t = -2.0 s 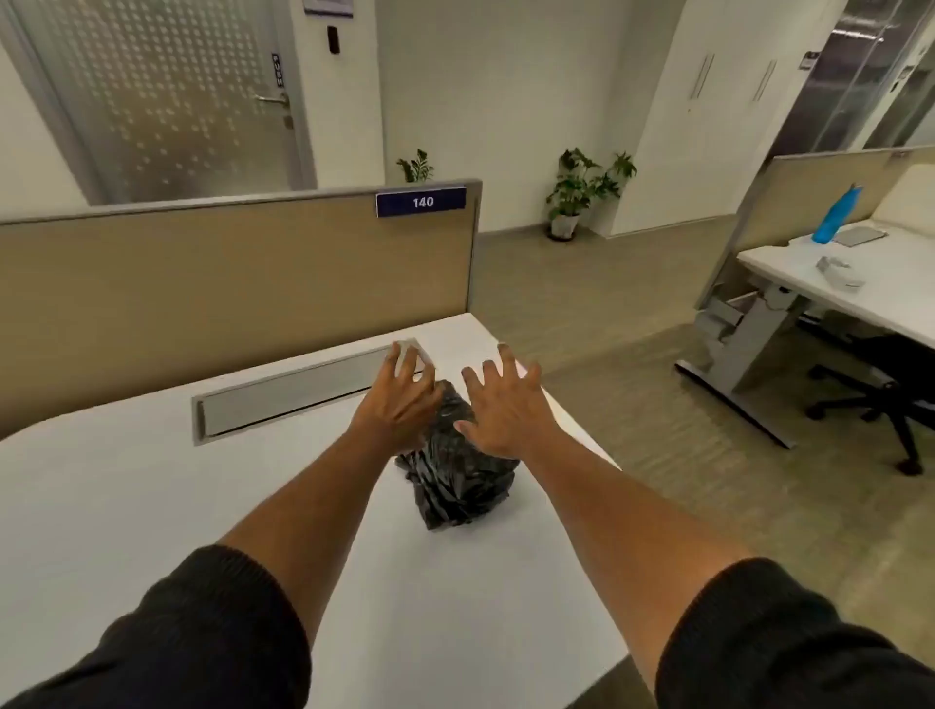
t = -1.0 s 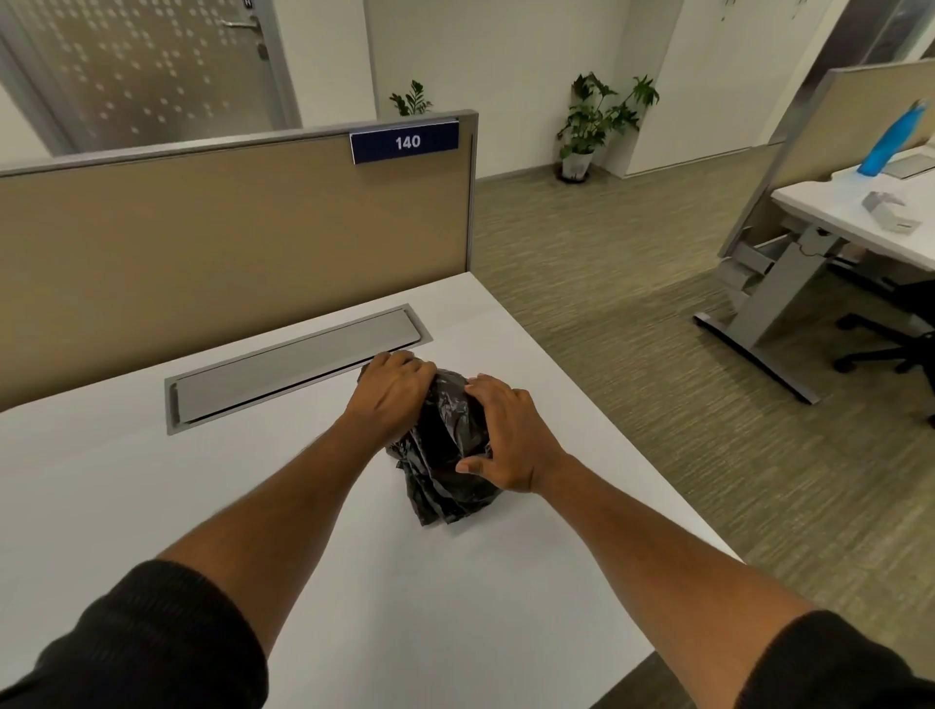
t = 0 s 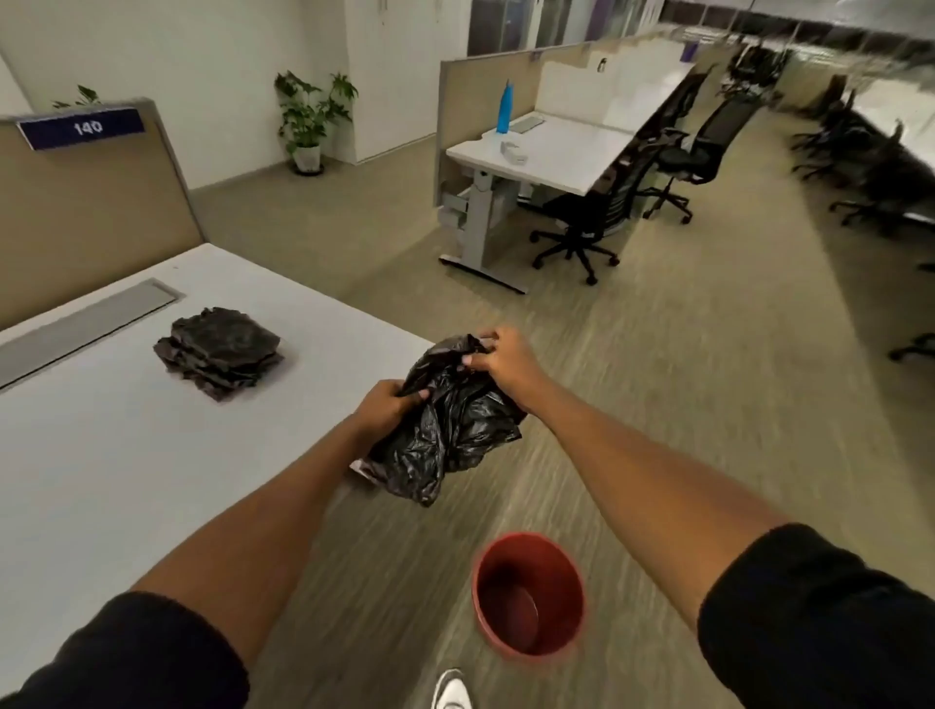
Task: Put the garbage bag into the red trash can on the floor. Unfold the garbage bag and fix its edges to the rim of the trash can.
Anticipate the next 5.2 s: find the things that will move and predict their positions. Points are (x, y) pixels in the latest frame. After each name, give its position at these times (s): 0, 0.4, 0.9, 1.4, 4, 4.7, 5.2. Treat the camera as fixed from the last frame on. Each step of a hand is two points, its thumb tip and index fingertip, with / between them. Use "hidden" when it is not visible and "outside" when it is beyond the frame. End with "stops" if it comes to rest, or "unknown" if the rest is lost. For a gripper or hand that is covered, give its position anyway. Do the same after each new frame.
black garbage bag: (443, 420) (542, 470) (576, 543) (566, 574) (590, 545) (589, 540) (586, 533)
left hand: (431, 397)/(422, 413) (518, 456)/(525, 474) (555, 529)/(559, 541) (514, 550)/(509, 563) (555, 578)/(549, 571) (582, 537)/(586, 546) (601, 551)/(576, 549)
right hand: (457, 363)/(475, 344) (568, 443)/(575, 455) (601, 528)/(605, 533) (623, 551)/(628, 557) (645, 548)/(658, 540) (600, 590)/(594, 571) (585, 542)/(582, 537)

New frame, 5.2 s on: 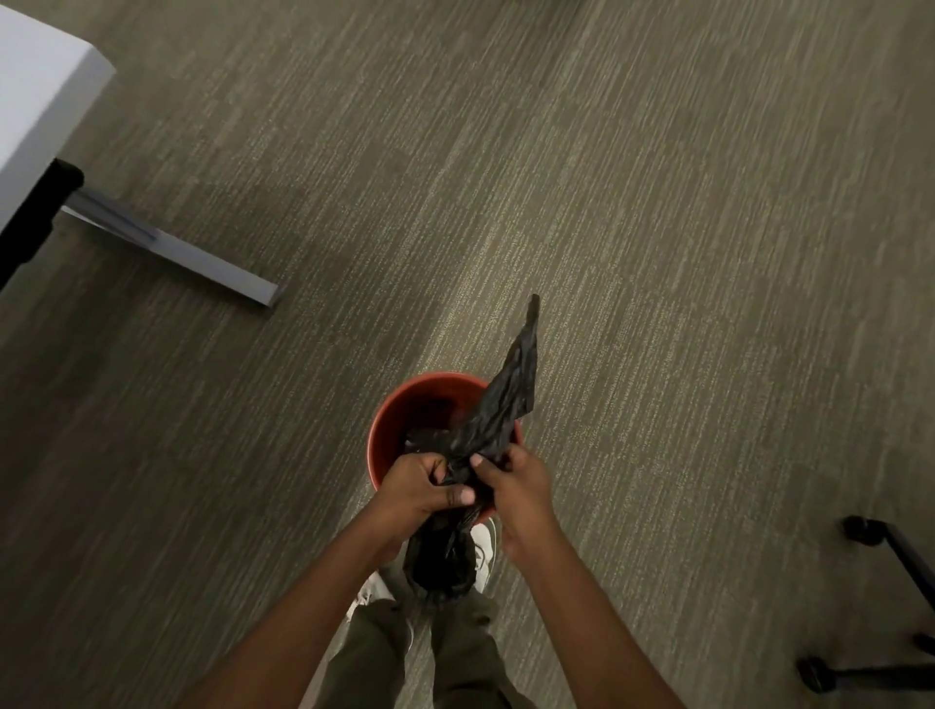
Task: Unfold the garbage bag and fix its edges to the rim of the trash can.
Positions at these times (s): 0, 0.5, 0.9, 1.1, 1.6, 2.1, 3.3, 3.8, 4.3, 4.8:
black garbage bag: (475, 446) (450, 459) (450, 468) (445, 473) (431, 471) (438, 430) (436, 424) (449, 423) (445, 426) (446, 437)
left hand: (485, 500)/(442, 492) (335, 436)/(350, 444) (340, 440)/(355, 443) (364, 440)/(376, 446) (392, 418)/(394, 426) (413, 372)/(404, 378) (418, 375)/(394, 366) (382, 458)/(384, 446) (361, 434)/(365, 449) (397, 478)/(398, 470)
right hand: (473, 460)/(470, 448) (536, 498)/(547, 503) (551, 539)/(554, 549) (520, 502)/(570, 490) (471, 433)/(471, 434) (472, 375)/(484, 381) (471, 424)/(455, 394) (530, 438)/(527, 430) (528, 439)/(523, 456) (506, 479)/(505, 481)

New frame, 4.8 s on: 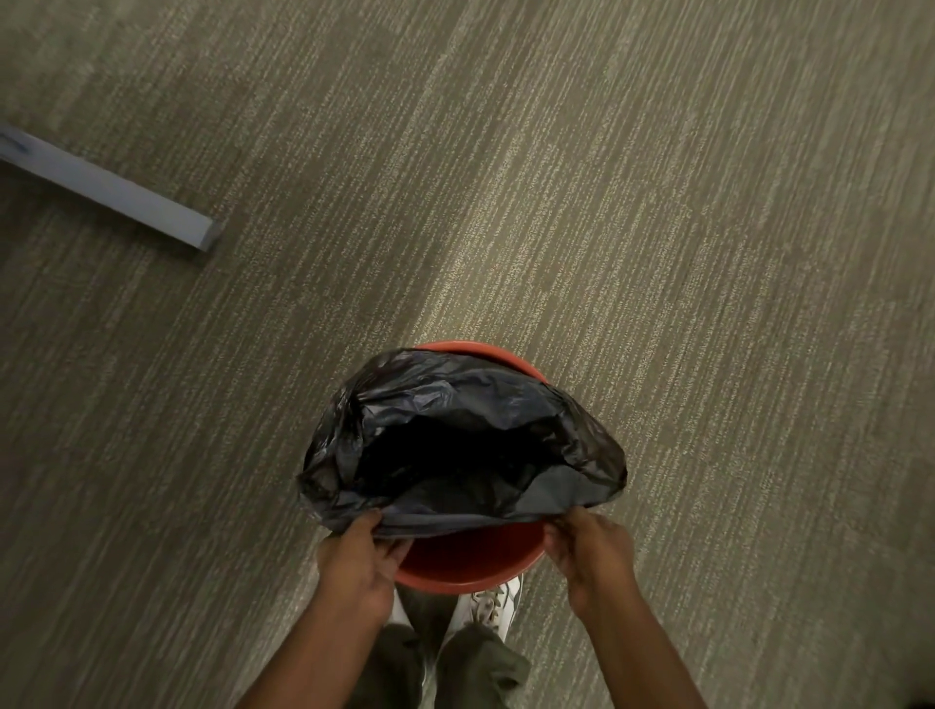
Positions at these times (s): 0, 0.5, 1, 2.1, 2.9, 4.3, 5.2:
black garbage bag: (460, 446) (459, 508) (453, 507) (456, 455) (459, 468) (466, 460) (459, 457)
left hand: (382, 515)/(384, 501) (350, 548)/(368, 547) (319, 501)/(321, 495) (388, 330)/(378, 357) (401, 347)/(386, 358) (348, 402)/(356, 430) (382, 445)/(349, 405)
right hand: (559, 514)/(557, 518) (537, 572)/(532, 566) (538, 507)/(531, 497) (575, 379)/(582, 376) (533, 366)/(549, 387) (460, 441)/(455, 428) (532, 456)/(562, 409)

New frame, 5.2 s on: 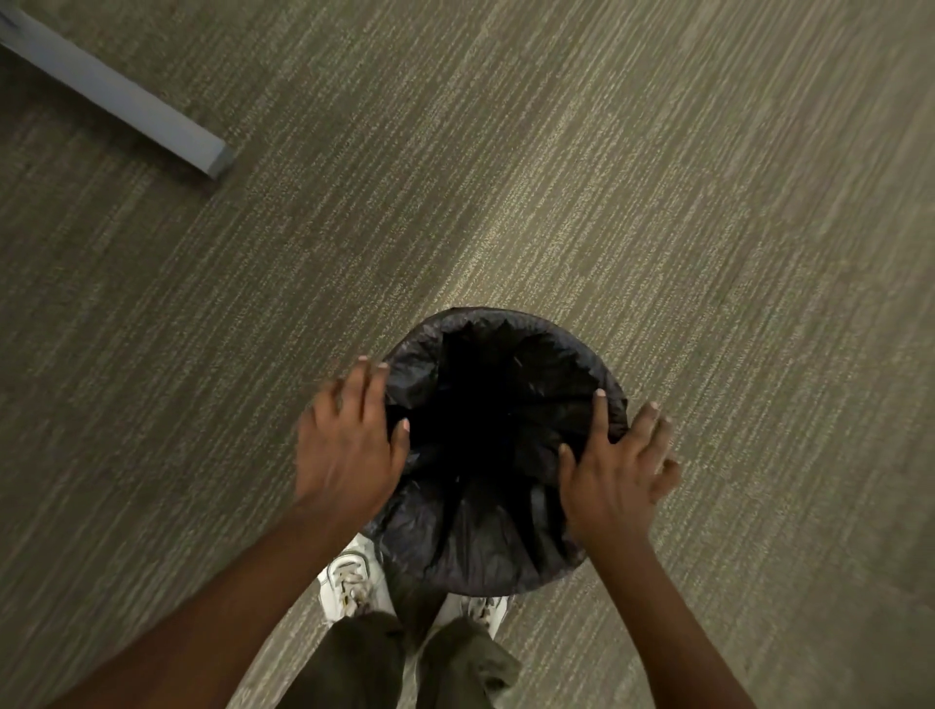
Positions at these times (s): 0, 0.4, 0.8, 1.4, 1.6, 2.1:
black garbage bag: (489, 446) (487, 453) (482, 460) (222, 355) (123, 322) (36, 317)
red trash can: (489, 449) (489, 449) (486, 456) (245, 353) (151, 321) (70, 316)
left hand: (403, 421)/(370, 371) (373, 418)/(324, 397) (366, 442)/(358, 429) (116, 396)/(57, 391) (19, 363)/outside outside
right hand: (566, 454)/(607, 406) (607, 436)/(652, 413) (609, 462)/(613, 456) (361, 299)/(374, 297) (260, 256)/(277, 257) (147, 220)/(177, 225)

